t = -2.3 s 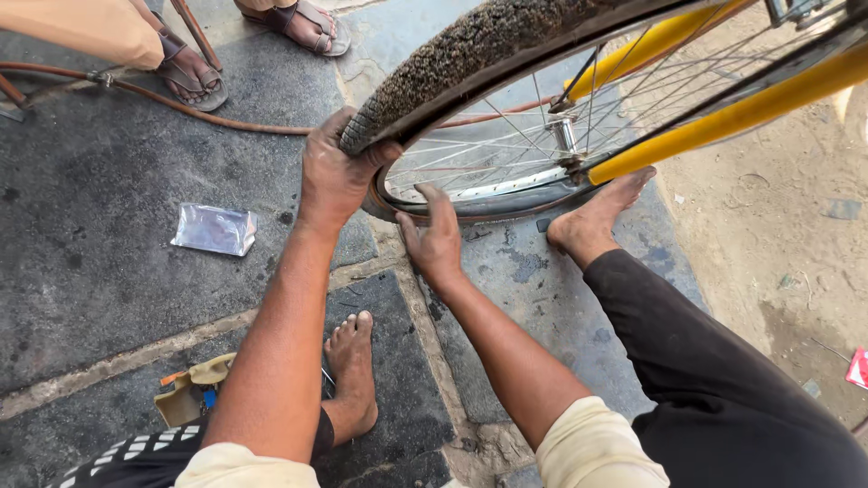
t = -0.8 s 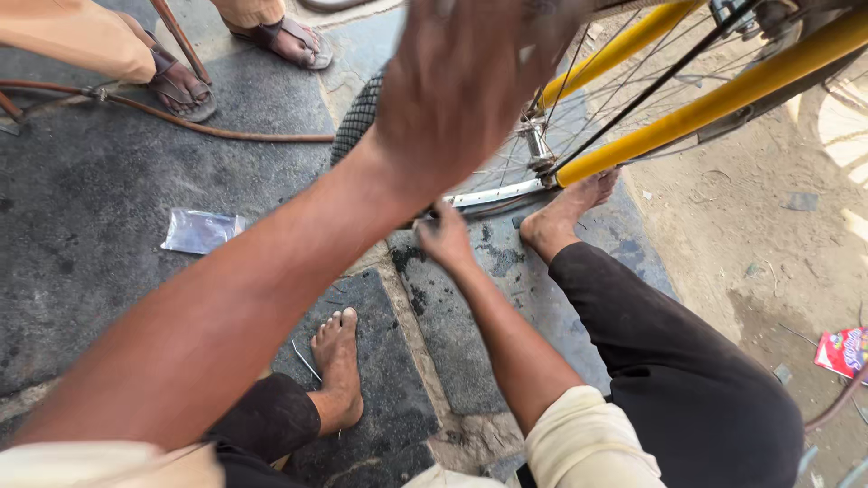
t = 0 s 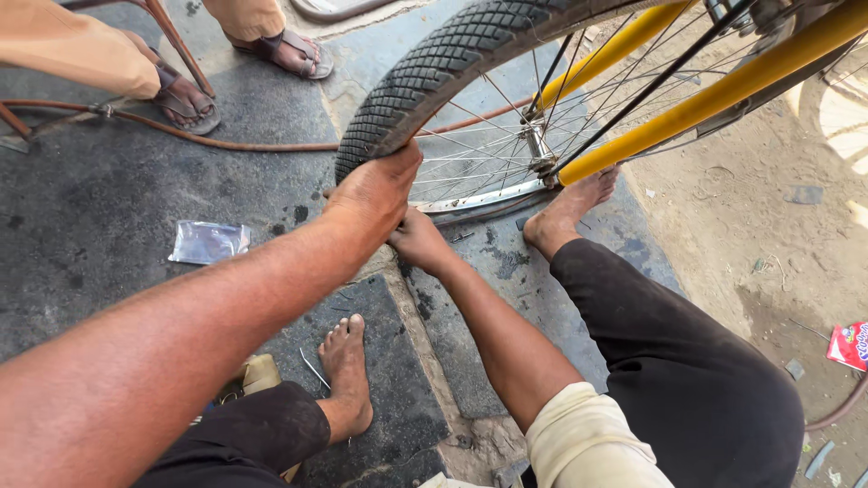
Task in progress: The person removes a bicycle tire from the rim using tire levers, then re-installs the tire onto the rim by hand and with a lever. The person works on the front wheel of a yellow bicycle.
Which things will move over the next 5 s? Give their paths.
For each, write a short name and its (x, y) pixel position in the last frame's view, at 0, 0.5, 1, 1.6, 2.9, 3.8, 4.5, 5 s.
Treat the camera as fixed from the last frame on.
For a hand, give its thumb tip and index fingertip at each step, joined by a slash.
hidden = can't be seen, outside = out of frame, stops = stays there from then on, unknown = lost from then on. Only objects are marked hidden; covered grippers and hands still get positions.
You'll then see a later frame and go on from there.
bicycle front wheel with black tire: (522, 115) (524, 106) (517, 109) (511, 112) (478, 157) (512, 131) (510, 127) (517, 112)
metal tire lever: (313, 369) (313, 369) (313, 369) (313, 369) (328, 379) (405, 199) (398, 248) (395, 272)
left hand: (357, 215)/(372, 177) (409, 217)/(437, 181) (403, 143)/(392, 76) (437, 127)/(390, 71) (305, 342)/(303, 342) (382, 196)/(338, 141) (375, 205)/(363, 149) (402, 131)/(372, 126)
right hand: (381, 233)/(379, 218) (386, 193)/(379, 187) (381, 172)/(390, 156) (368, 184)/(375, 166) (393, 223)/(384, 212) (418, 215)/(420, 214) (322, 213)/(310, 215) (409, 276)/(409, 278)

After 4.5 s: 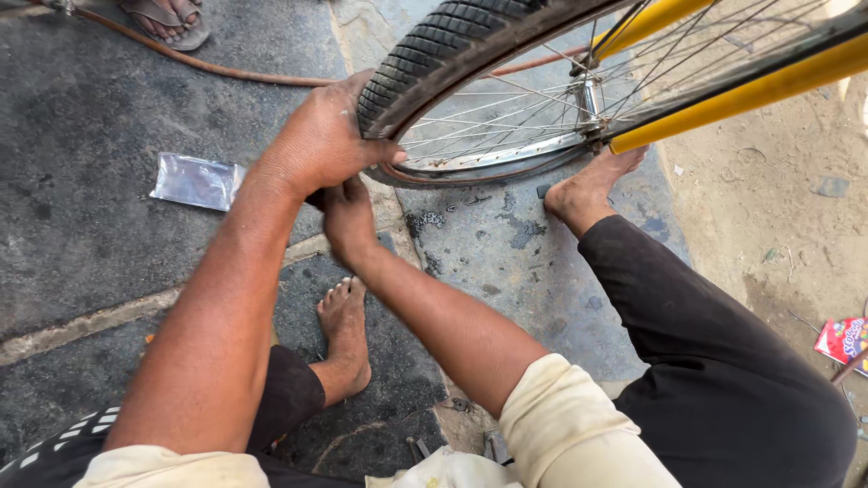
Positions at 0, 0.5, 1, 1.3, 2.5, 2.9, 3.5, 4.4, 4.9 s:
bicycle front wheel with black tire: (556, 81) (589, 65) (587, 79) (585, 69) (582, 74) (575, 78) (566, 83) stops
metal tire lever: (412, 207) (403, 232) (447, 142) (413, 155) (460, 202) (432, 174) (417, 198) (395, 232) (421, 175)
left hand: (395, 159)/(385, 90) (451, 75)/(405, 63) (443, 97)/(414, 10) (408, 90)/outside (406, 104)/(384, 59) (440, 128)/(376, 67) (414, 155)/(381, 99) (406, 149)/(378, 79) (402, 148)/(376, 77)
right hand: (329, 160)/(314, 161) (416, 236)/(415, 238) (445, 155)/(453, 151) (414, 166)/(422, 170) (470, 216)/(469, 214) (453, 187)/(448, 185) (373, 179)/(374, 175) (406, 230)/(388, 220) (438, 186)/(436, 181)

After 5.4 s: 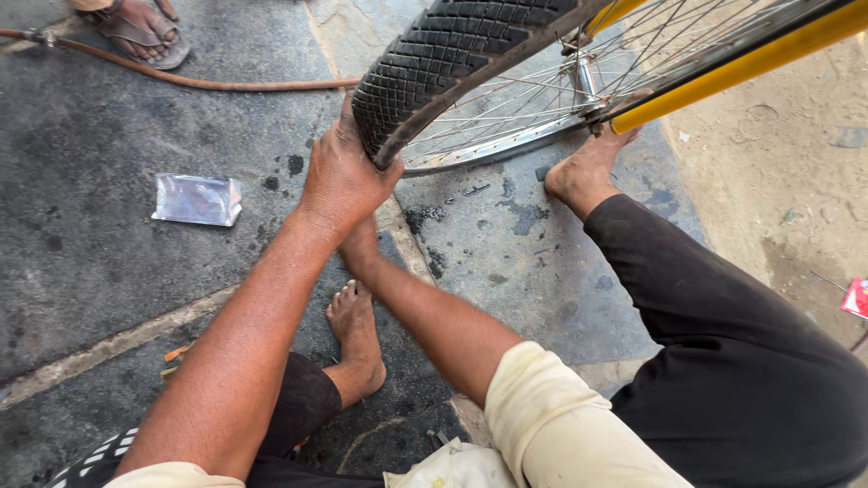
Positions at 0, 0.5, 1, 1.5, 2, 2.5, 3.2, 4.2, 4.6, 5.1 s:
bicycle front wheel with black tire: (556, 68) (560, 52) (564, 77) (555, 81) (559, 67) (560, 72) (551, 74) (558, 63) (577, 63) (572, 59)
metal tire lever: (352, 204) (295, 234) (456, 221) (451, 224) (462, 227) (477, 220) (389, 147) hidden hidden hidden
left hand: (395, 158)/(355, 80) (423, 145)/(341, 59) (407, 100)/(361, 36) (406, 103)/(365, 38) (412, 101)/(360, 37) (412, 102)/(363, 52) (386, 102)/(359, 1) (399, 104)/(362, 10) (439, 90)/outside (470, 25)/outside
right hand: (315, 201)/(333, 176) (315, 249)/(310, 243) (466, 204)/(466, 201) (466, 222)/(469, 220) (459, 219)/(464, 231) (461, 220)/(479, 227) (409, 158)/(410, 153) (260, 209)/(250, 197) (545, 154)/(545, 141) (569, 134)/(575, 121)

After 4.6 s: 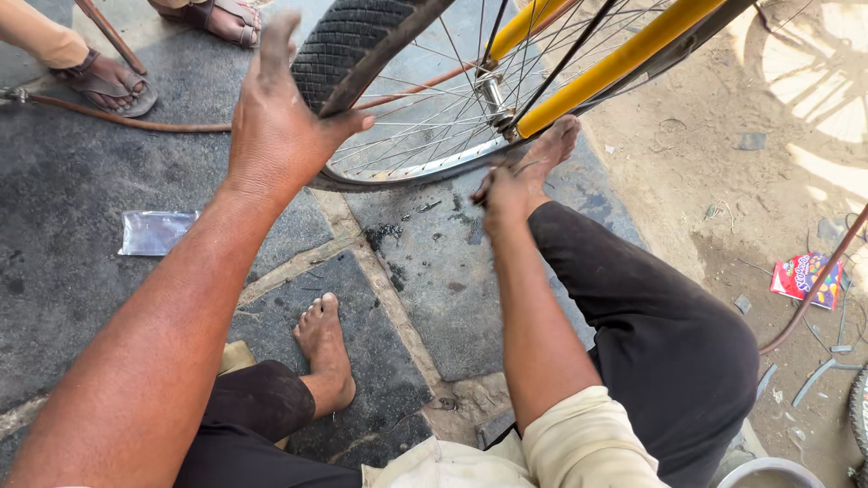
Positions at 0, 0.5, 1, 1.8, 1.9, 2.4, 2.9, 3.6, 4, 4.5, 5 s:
bicycle front wheel with black tire: (481, 81) (480, 80) (483, 94) (481, 102) (480, 100) (478, 100) (476, 78) (481, 88) stops
metal tire lever: hidden hidden (424, 201) (366, 201) (364, 212) hidden hidden (361, 180) (350, 207) (325, 220) (334, 240)
left hand: (373, 111)/(293, 11) (393, 58)/(372, 28) (361, 154)/(292, 126) (344, 172)/(324, 149) (347, 172)/(326, 148) (349, 173)/(328, 141) (360, 172)/(311, 119) (340, 160)/(314, 119) (344, 166)/(331, 116) (345, 172)/(333, 132) (345, 166)/(329, 120)
right hand: (487, 170)/(485, 159) (505, 151)/(508, 139) (427, 200)/(430, 205) (376, 208)/(376, 209) (366, 213)/(366, 218) (314, 210)/(311, 205) (281, 241)/(274, 236) (375, 186)/(373, 181) (347, 216)/(343, 228) (308, 217)/(299, 227) (267, 203)/(252, 207)

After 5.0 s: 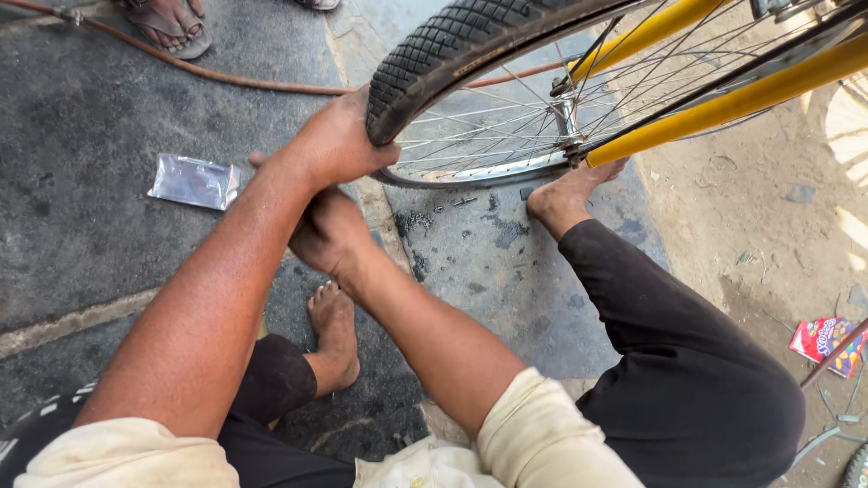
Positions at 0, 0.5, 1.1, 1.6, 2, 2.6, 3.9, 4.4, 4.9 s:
metal tire lever: (361, 218) (364, 236) (421, 242) (388, 302) stops
left hand: (394, 146)/(387, 96) (441, 137)/(400, 21) (446, 115)/(399, 59) (446, 102)/(424, 70) (454, 96)/(449, 81) (463, 96)/(469, 90) (375, 156)/(365, 105) (368, 155)/(359, 101) (371, 154)/(359, 100)
right hand: (306, 170)/(291, 171) (374, 245)/(367, 241) (413, 196)/(423, 168) (377, 162)/(382, 144) (381, 165)/(389, 151) (398, 160)/(399, 145) (398, 157)/(396, 141) (400, 161)/(398, 141) (407, 177)/(394, 161)

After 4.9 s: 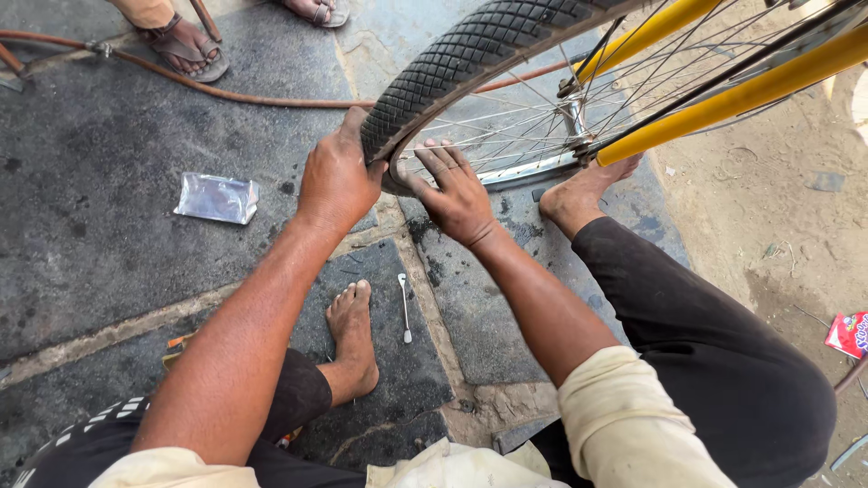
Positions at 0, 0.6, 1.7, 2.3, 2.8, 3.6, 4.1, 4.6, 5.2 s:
small metal valve nut: hidden hidden hidden (366, 239) (411, 222) (332, 213) (359, 216) (370, 193) (418, 150)
left hand: (382, 163)/(369, 113) (384, 163)/(371, 103) (343, 260)/(336, 260) (362, 250)/(364, 245) (404, 213)/(403, 215) (332, 212)/(328, 218) (353, 215)/(361, 210) (363, 187)/(372, 195) (370, 212)/(384, 212)
right hand: (418, 185)/(405, 170) (413, 162)/(408, 156) (416, 259)/(404, 247) (420, 276)/(416, 269) (416, 223)/(413, 215) (430, 143)/(422, 147) (416, 146)/(410, 146) (380, 197)/(382, 178) (425, 151)/(423, 143)

